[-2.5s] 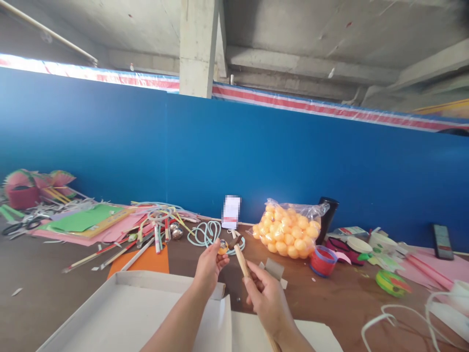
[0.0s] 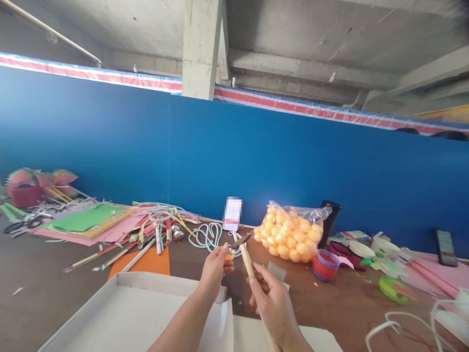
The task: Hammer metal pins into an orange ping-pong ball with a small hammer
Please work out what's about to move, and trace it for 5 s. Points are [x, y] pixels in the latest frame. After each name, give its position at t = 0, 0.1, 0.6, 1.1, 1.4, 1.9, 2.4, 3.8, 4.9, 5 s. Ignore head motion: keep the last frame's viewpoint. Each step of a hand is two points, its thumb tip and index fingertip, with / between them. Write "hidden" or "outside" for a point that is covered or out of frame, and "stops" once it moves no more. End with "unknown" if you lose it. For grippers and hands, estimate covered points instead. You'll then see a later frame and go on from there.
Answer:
small wooden-handled hammer: [253, 279] [253, 279] [253, 278] [254, 278] [253, 278] [253, 278] [253, 278] [254, 281] [246, 302] [246, 302]
left hand: [229, 245]/[230, 250] [230, 245]/[230, 250] [231, 246]/[233, 251] [234, 248]/[236, 252] [235, 248]/[236, 253] [237, 249]/[238, 254] stops
right hand: [250, 276]/[248, 263] [251, 275]/[248, 262] [253, 276]/[251, 263] [252, 276]/[251, 263] [253, 276]/[251, 264] [252, 277]/[250, 264] [251, 275]/[250, 263] [254, 274]/[250, 265] [242, 292]/[236, 279] [243, 292]/[237, 279]

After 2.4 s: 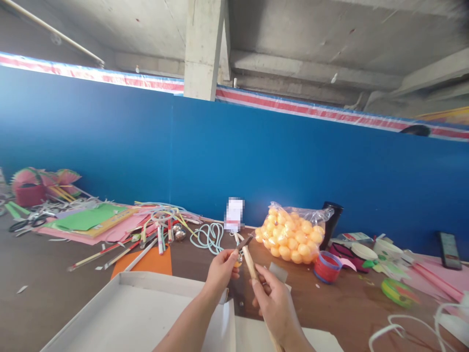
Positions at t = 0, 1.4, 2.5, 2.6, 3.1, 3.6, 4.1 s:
small wooden-handled hammer: [255, 279] [256, 282] [248, 303] [247, 302] [243, 306] [253, 322] [253, 322]
right hand: [253, 276]/[251, 264] [256, 275]/[252, 266] [244, 293]/[238, 280] [245, 293]/[238, 280] outside/[240, 338] outside [253, 302]/[248, 310]

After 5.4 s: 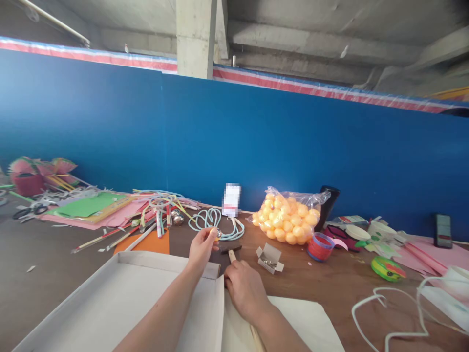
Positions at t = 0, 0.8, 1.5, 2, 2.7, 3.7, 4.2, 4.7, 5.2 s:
orange ping-pong ball studded with metal pins: [214, 234] [237, 244] [238, 247] [238, 248] [239, 250] stops
left hand: [216, 230]/[218, 230] [233, 242]/[239, 235] [236, 246]/[241, 239] [237, 247]/[242, 241] [237, 247]/[243, 241] [237, 249]/[244, 244] stops
right hand: [231, 277]/[227, 282] [253, 248]/[250, 253] [253, 247]/[250, 256] [252, 249]/[249, 249] [250, 250]/[248, 250] [248, 252]/[246, 253] [248, 252]/[246, 253] [248, 252]/[247, 254] [246, 252]/[247, 256]

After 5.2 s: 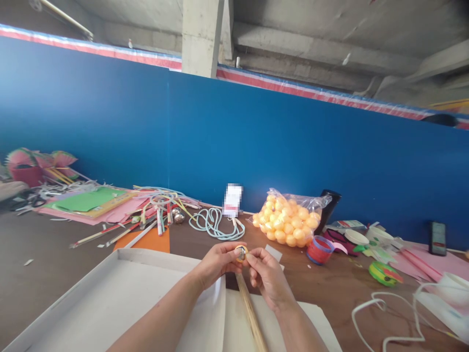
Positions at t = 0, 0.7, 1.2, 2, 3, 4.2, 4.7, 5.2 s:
orange ping-pong ball studded with metal pins: [241, 253] [241, 250] [237, 247] [221, 233] [221, 230] [220, 231] stops
small wooden-handled hammer: [248, 303] [248, 303] [247, 294] [248, 263] [254, 261] [243, 263] [245, 262] [242, 264]
left hand: [242, 251]/[247, 246] [239, 246]/[245, 242] [238, 245]/[243, 241] [225, 231]/[225, 228] [221, 230]/[221, 222] [222, 229]/[222, 227] stops
right hand: [249, 252]/[250, 257] [254, 250]/[252, 256] [243, 286]/[242, 279] [247, 264]/[245, 246] [252, 261]/[254, 242] [243, 264]/[243, 248] [244, 262]/[244, 246] [242, 263]/[241, 248]

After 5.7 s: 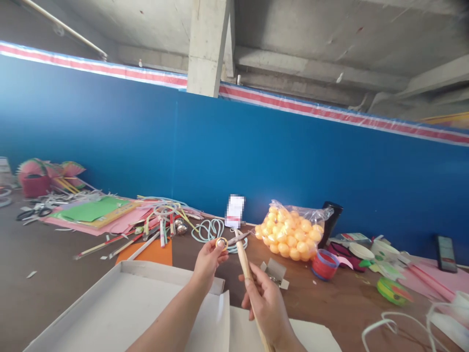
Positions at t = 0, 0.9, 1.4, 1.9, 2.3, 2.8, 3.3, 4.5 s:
orange ping-pong ball studded with metal pins: [221, 245] [220, 245] [220, 245] [221, 245] [221, 246] [221, 246] [220, 245] [214, 239]
small wooden-handled hammer: [248, 278] [246, 277] [245, 278] [240, 286] [239, 289] [237, 290] [236, 291] [238, 298]
left hand: [223, 242]/[222, 241] [223, 241]/[222, 241] [223, 241]/[221, 241] [223, 241]/[222, 242] [223, 241]/[223, 242] [223, 241]/[222, 242] [223, 242]/[221, 241] [219, 239]/[214, 233]
right hand: [246, 276]/[245, 261] [245, 277]/[245, 261] [245, 278]/[245, 264] [240, 286]/[237, 270] [240, 292]/[234, 276] [240, 294]/[231, 280] [241, 300]/[232, 287] [239, 304]/[233, 281]

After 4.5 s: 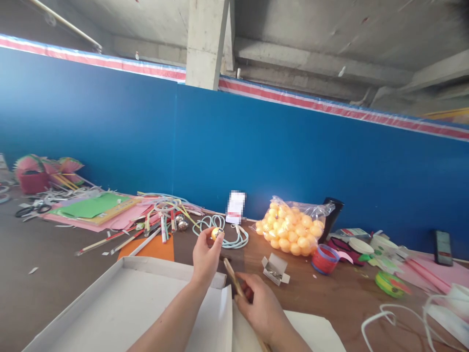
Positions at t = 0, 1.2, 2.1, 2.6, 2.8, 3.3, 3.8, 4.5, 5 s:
orange ping-pong ball studded with metal pins: [216, 235] [230, 243] [232, 246] [241, 250] [244, 251] [248, 253] [248, 255] stops
small wooden-handled hammer: [241, 292] [242, 308] stops
small metal pin: hidden hidden hidden [264, 253] [261, 250] [257, 252] [255, 256] stops
left hand: [222, 234]/[216, 229] [235, 242]/[231, 239] [237, 245]/[232, 241] [242, 248]/[244, 245] [244, 249]/[246, 246] [248, 252]/[250, 248] [249, 256]/[250, 248] [251, 257]/[252, 250] [251, 257]/[253, 251]
right hand: [241, 297]/[235, 275] [276, 266]/[277, 275] [279, 264]/[278, 271] [267, 250]/[265, 252] [265, 251]/[261, 248] [262, 252]/[259, 251] [259, 254]/[256, 255] stops

